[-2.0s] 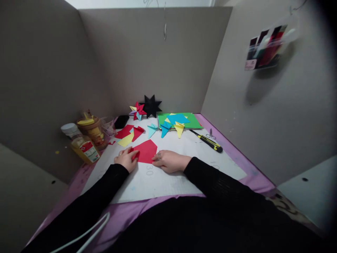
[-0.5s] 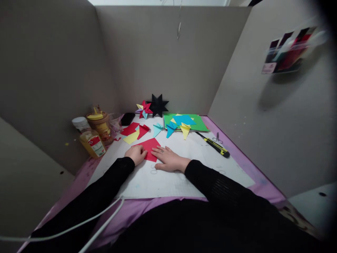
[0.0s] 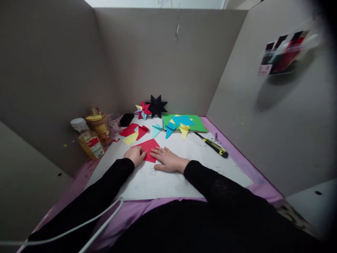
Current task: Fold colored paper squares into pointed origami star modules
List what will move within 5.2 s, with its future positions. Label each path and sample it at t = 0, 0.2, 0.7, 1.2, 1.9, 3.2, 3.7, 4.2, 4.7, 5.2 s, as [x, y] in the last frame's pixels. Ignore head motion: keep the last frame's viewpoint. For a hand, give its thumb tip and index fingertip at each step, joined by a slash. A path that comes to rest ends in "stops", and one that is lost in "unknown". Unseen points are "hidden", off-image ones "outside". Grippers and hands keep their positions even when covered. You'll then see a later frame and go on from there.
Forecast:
left hand: [146, 152]/[142, 154] [146, 152]/[142, 152] [146, 152]/[143, 152] [146, 155]/[143, 152] [138, 148]/[141, 151] [146, 155]/[148, 154] [150, 160]/[154, 160] [148, 159]/[153, 157] [145, 156]/[143, 146] [137, 149]/[138, 146]

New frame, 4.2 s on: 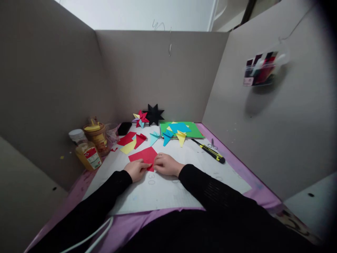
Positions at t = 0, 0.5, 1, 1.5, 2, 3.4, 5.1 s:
red paper sheet with folded corners: [144, 157] [146, 157] [144, 158] [143, 157] [144, 158] [144, 158] [148, 165]
left hand: [147, 168]/[151, 166] [143, 165]/[142, 155] [136, 158]/[137, 154] [154, 182]/[153, 162] [154, 183]/[157, 167] [149, 178]/[149, 160] [142, 158]/[143, 158]
right hand: [154, 167]/[153, 169] [152, 174]/[151, 173] [153, 173]/[151, 173] [158, 169]/[153, 168] [159, 158]/[155, 151] [158, 158]/[157, 158] [159, 158]/[156, 154]

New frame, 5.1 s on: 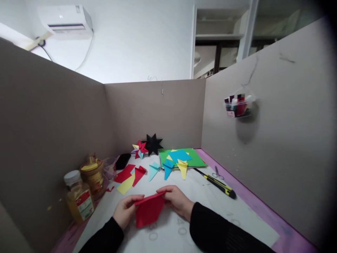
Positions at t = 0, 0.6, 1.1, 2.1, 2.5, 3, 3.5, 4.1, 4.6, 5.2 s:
red paper sheet with folded corners: [150, 209] [145, 207] [150, 203] [152, 210] [153, 189] [140, 188] [154, 192] [153, 193] [153, 193] [157, 200]
left hand: [142, 201]/[143, 200] [138, 201]/[140, 199] [138, 197]/[138, 185] [151, 207]/[149, 212] [133, 192]/[130, 196] [150, 201]/[150, 206] [153, 205]/[150, 213] [154, 206]/[150, 218] [153, 207]/[150, 217] [156, 211]/[153, 219]
right hand: [162, 198]/[157, 192] [161, 194]/[156, 193] [162, 189]/[160, 186] [158, 205]/[156, 208] [171, 181]/[171, 185] [158, 194]/[160, 198] [156, 202]/[155, 201] [155, 208]/[153, 205] [155, 210]/[153, 204] [163, 193]/[166, 195]

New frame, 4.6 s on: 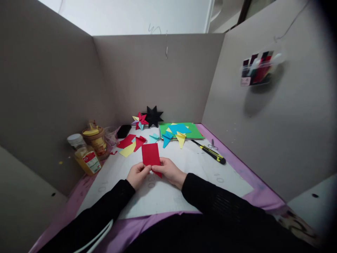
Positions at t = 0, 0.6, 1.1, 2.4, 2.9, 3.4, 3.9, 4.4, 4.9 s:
red paper sheet with folded corners: [151, 156] [155, 161] [149, 157] [134, 147] [150, 155] [133, 147] [154, 161] [155, 166] [144, 151]
left hand: [151, 166]/[148, 173] [154, 169]/[151, 174] [149, 164]/[146, 172] [137, 155]/[135, 162] [150, 164]/[147, 171] [135, 155]/[135, 162] [146, 163]/[145, 170] [148, 164]/[147, 171] [138, 157]/[139, 163]
right hand: [152, 168]/[151, 164] [160, 156]/[163, 158] [156, 159]/[156, 160] [153, 166]/[156, 170] [151, 170]/[152, 170] [154, 165]/[157, 168] [152, 168]/[151, 170] [166, 148]/[167, 153] [155, 170]/[154, 151]

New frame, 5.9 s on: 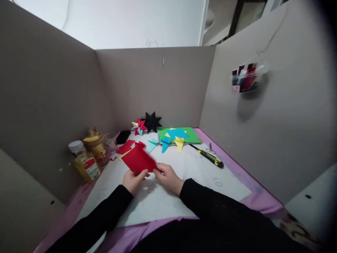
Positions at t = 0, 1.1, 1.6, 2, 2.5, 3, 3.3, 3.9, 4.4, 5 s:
red paper sheet with folded corners: [138, 160] [148, 166] [147, 166] [143, 162] [145, 157] [147, 162] [149, 165] [148, 173] stops
left hand: [148, 170]/[148, 172] [141, 169]/[141, 164] [142, 172]/[143, 166] [143, 173]/[145, 169] [140, 166]/[135, 170] [144, 171]/[142, 165] [144, 169]/[145, 165] [145, 168]/[144, 165] [146, 169]/[146, 167] [146, 168]/[147, 168]
right hand: [154, 171]/[150, 168] [163, 162]/[159, 161] [160, 166]/[157, 162] [160, 165]/[160, 163] [162, 158]/[167, 159] [162, 163]/[165, 165] [162, 163]/[164, 165] [157, 168]/[157, 170] stops

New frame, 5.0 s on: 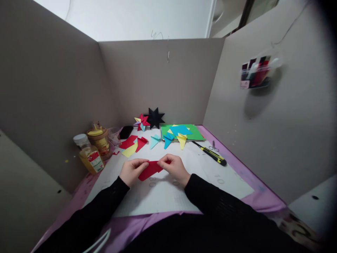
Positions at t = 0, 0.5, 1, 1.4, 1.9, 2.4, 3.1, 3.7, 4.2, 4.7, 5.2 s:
red paper sheet with folded corners: [150, 169] [148, 168] [150, 172] [149, 174] [151, 173] [136, 156] [153, 186] [150, 187] [148, 188] [152, 161] [152, 164]
left hand: [148, 163]/[149, 162] [146, 160]/[145, 162] [148, 164]/[147, 166] [150, 166]/[150, 169] [151, 165]/[149, 171] [136, 151]/[136, 153] [157, 173]/[149, 178] [156, 172]/[148, 178] [154, 170]/[155, 177] [146, 167]/[147, 165] [149, 168]/[152, 165]
right hand: [159, 162]/[161, 165] [162, 159]/[163, 154] [165, 158]/[167, 156] [159, 162]/[160, 159] [154, 164]/[157, 169] [152, 169]/[154, 175] [158, 160]/[160, 161] [160, 157]/[161, 159] [165, 157]/[164, 160] [156, 167]/[156, 157] [160, 164]/[158, 164]

